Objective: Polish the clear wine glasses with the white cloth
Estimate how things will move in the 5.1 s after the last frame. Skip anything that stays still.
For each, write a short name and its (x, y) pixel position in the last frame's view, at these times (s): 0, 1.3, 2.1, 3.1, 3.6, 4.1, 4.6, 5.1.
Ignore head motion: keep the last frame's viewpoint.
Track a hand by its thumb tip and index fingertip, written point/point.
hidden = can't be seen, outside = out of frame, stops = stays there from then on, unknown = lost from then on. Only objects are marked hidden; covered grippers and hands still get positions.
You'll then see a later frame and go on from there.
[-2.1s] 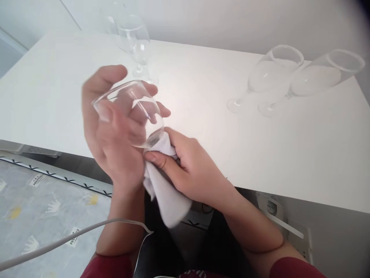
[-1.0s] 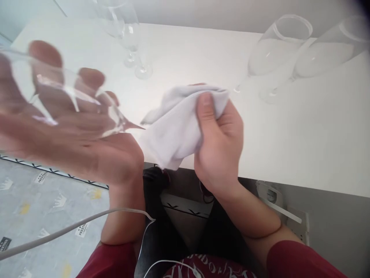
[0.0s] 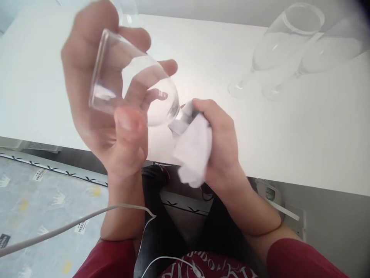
white cloth: (192, 147) hidden (236, 159) (248, 163) (149, 98) (132, 100) (167, 121) (223, 90)
clear wine glass: (147, 91) hidden (247, 74) (327, 88) stops
clear wine glass: (126, 24) (126, 24) (126, 24) (126, 24) (126, 24) (135, 52) (130, 83) (139, 88)
right hand: (200, 97)/(190, 118) (180, 147)/(153, 124) (230, 130)/(209, 120) (237, 133)/(220, 119) (113, 29)/outside (96, 44)/(105, 55) (177, 113)/(169, 79) (221, 92)/(230, 108)

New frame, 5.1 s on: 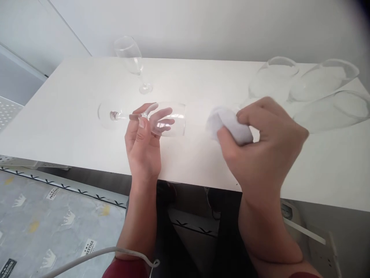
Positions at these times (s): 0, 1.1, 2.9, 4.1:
white cloth: (228, 126) (198, 140) (193, 145) (197, 152)
clear wine glass: (156, 119) (170, 125) (167, 129) (171, 127)
left hand: (142, 114)/(157, 108) (173, 130)/(178, 108) (175, 144)/(162, 123) (167, 125)/(170, 123)
right hand: (227, 126)/(236, 140) (208, 149)/(219, 73) (204, 155)/(189, 98) (203, 152)/(189, 104)

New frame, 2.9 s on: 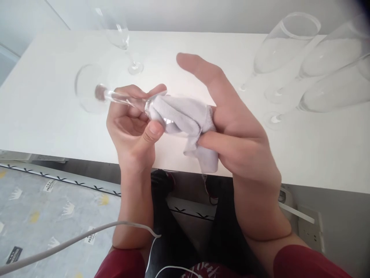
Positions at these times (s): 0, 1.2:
white cloth: (188, 126) (193, 135)
left hand: (164, 122)/(149, 98) (155, 101)/(160, 101)
right hand: (201, 138)/(181, 62) (199, 135)/(182, 74)

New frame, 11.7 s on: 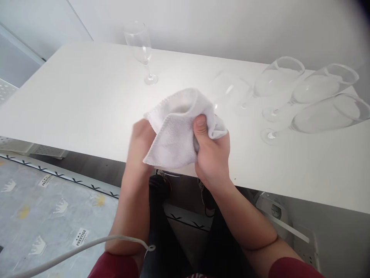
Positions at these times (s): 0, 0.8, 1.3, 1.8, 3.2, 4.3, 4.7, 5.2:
white cloth: (178, 130) (222, 111) (235, 122) (212, 132) (190, 153) (225, 145) (223, 149) (220, 151)
clear wine glass: (223, 97) (206, 114) (192, 128) (172, 134) (181, 122) (268, 98) (264, 102) (264, 102)
right hand: (196, 116)/(186, 116) (238, 116)/(225, 97) (225, 109)/(211, 128) (209, 112)/(196, 127) (192, 150)/(182, 137) (226, 148)/(237, 124) (222, 151)/(232, 138) (221, 152)/(229, 138)

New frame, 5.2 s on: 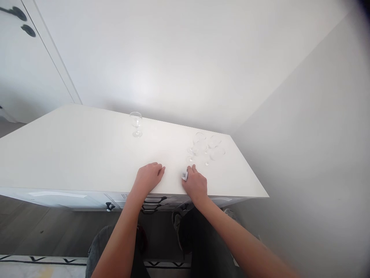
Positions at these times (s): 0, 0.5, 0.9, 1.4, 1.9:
clear wine glass: (136, 124) (136, 124) (135, 126) (143, 136) (156, 151)
left hand: (163, 167)/(158, 176) (162, 164)/(156, 157) (128, 131)/(127, 128) (135, 134)/(144, 133) (149, 150)/(157, 153)

